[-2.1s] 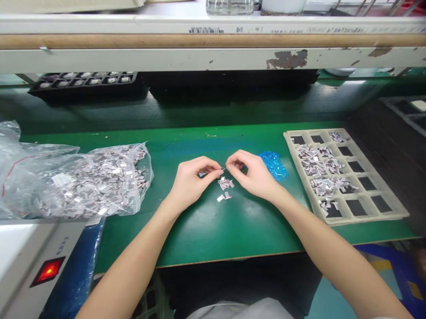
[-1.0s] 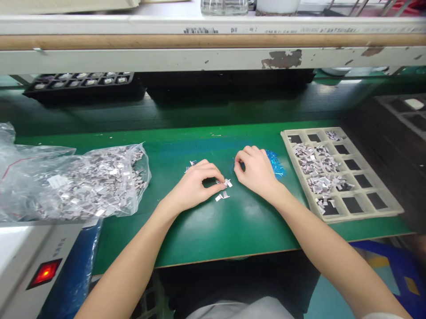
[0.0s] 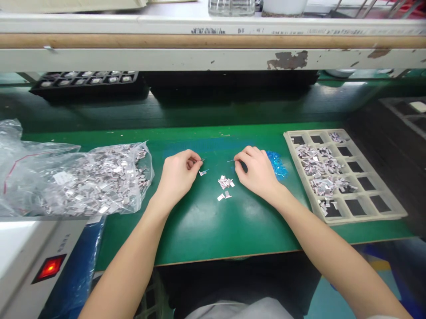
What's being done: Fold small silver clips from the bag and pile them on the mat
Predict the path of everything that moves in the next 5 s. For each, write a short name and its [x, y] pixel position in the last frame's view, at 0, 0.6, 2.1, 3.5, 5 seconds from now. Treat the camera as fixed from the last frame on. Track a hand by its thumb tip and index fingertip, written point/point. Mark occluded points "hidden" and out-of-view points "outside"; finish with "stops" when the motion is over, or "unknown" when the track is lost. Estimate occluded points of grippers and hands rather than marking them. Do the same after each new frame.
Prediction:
small silver clip: [201, 161] [222, 169] [223, 177] hidden hidden
left hand: [201, 163]/[201, 163] [219, 170]/[220, 171] [220, 175]/[222, 177] [213, 164]/[216, 166] [222, 172]/[224, 175]
right hand: [239, 161]/[235, 164] [230, 166]/[226, 167] [244, 163]/[245, 168] [227, 166]/[223, 166] [229, 168]/[227, 170]

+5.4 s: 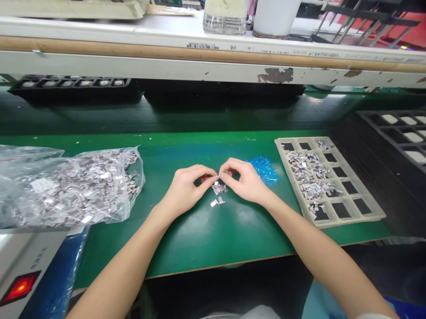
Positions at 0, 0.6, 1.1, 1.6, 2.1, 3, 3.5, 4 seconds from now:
left hand: [216, 178]/[218, 178] [216, 178]/[217, 180] [218, 181]/[220, 184] [217, 180]/[219, 183] [209, 182]/[209, 181] [218, 179]/[214, 179] stops
right hand: [222, 174]/[222, 179] [223, 176]/[222, 180] [225, 181]/[224, 183] [224, 179]/[223, 182] [219, 177]/[213, 177] [219, 177]/[217, 179] [220, 176]/[220, 181] [223, 173]/[222, 179]

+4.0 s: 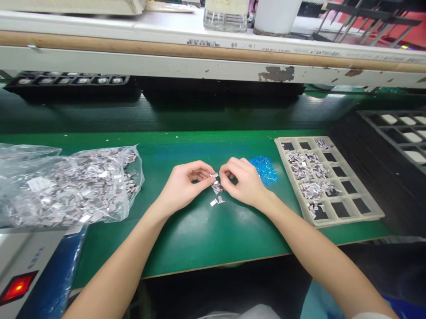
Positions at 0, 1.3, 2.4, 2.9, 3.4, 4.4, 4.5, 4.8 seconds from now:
small silver clip: hidden [198, 174] [217, 174] [217, 175] [217, 178] [219, 178] [219, 179] [216, 174]
left hand: [219, 179]/[216, 176] [196, 176]/[199, 176] [214, 178]/[214, 180] [214, 178]/[214, 180] [215, 181]/[215, 183] [216, 180]/[218, 184] [215, 179]/[218, 183] [213, 176]/[216, 178]
right hand: [223, 173]/[222, 178] [234, 167]/[227, 170] [222, 171]/[219, 175] [223, 172]/[219, 176] [221, 178]/[219, 181] [224, 178]/[222, 182] [223, 178]/[222, 182] [222, 175]/[217, 175]

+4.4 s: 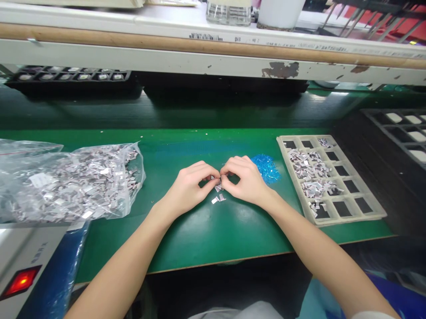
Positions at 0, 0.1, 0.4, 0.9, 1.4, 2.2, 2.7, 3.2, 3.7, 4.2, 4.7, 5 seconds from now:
small silver clip: hidden hidden hidden hidden hidden [188, 173] [197, 170] [205, 169] [219, 171] stops
left hand: [218, 178]/[220, 182] [217, 177]/[220, 181] [215, 174]/[217, 175] [216, 172]/[216, 173] [215, 173]/[217, 173] [186, 173]/[187, 167] [195, 171]/[196, 174] [203, 170]/[205, 173] [213, 175]/[216, 177] [214, 175]/[215, 177] [216, 175]/[218, 172] [218, 174]/[219, 172]
right hand: [225, 176]/[224, 180] [225, 176]/[224, 180] [223, 173]/[218, 173] [222, 172]/[218, 173] [225, 168]/[222, 173] [236, 163]/[230, 167] [233, 165]/[227, 167] [227, 167]/[220, 165] [224, 168]/[222, 172] stops

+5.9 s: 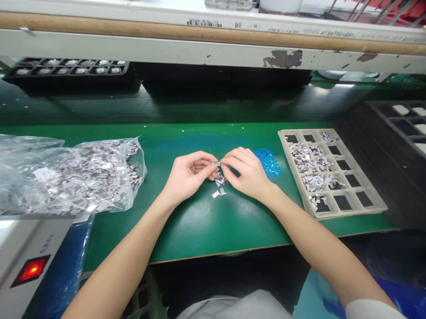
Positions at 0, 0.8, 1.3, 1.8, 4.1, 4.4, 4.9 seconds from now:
small silver clip: hidden hidden [200, 159] [195, 164] [215, 165] [218, 164] [219, 164]
left hand: [222, 167]/[218, 164] [220, 171]/[217, 170] [201, 162]/[204, 161] [195, 166]/[196, 165] [216, 166]/[219, 165] [218, 169]/[219, 163] [219, 168]/[218, 168]
right hand: [223, 165]/[219, 168] [236, 157]/[228, 159] [234, 159]/[231, 162] [235, 158]/[234, 161] unknown

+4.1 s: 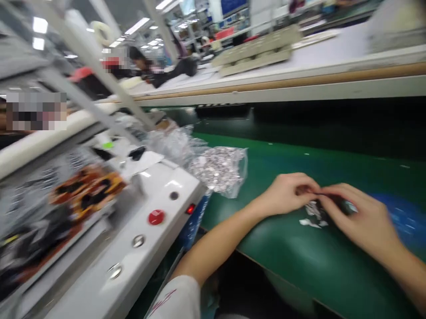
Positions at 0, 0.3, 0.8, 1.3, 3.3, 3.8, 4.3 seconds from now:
small silver clip: [317, 195] [323, 196] [326, 197] [323, 195] hidden hidden hidden
left hand: [319, 197]/[324, 197] [322, 201]/[324, 196] [325, 201]/[321, 200] [325, 199]/[320, 197] [323, 211]/[326, 209] [321, 201]/[322, 198] [314, 202]/[318, 202]

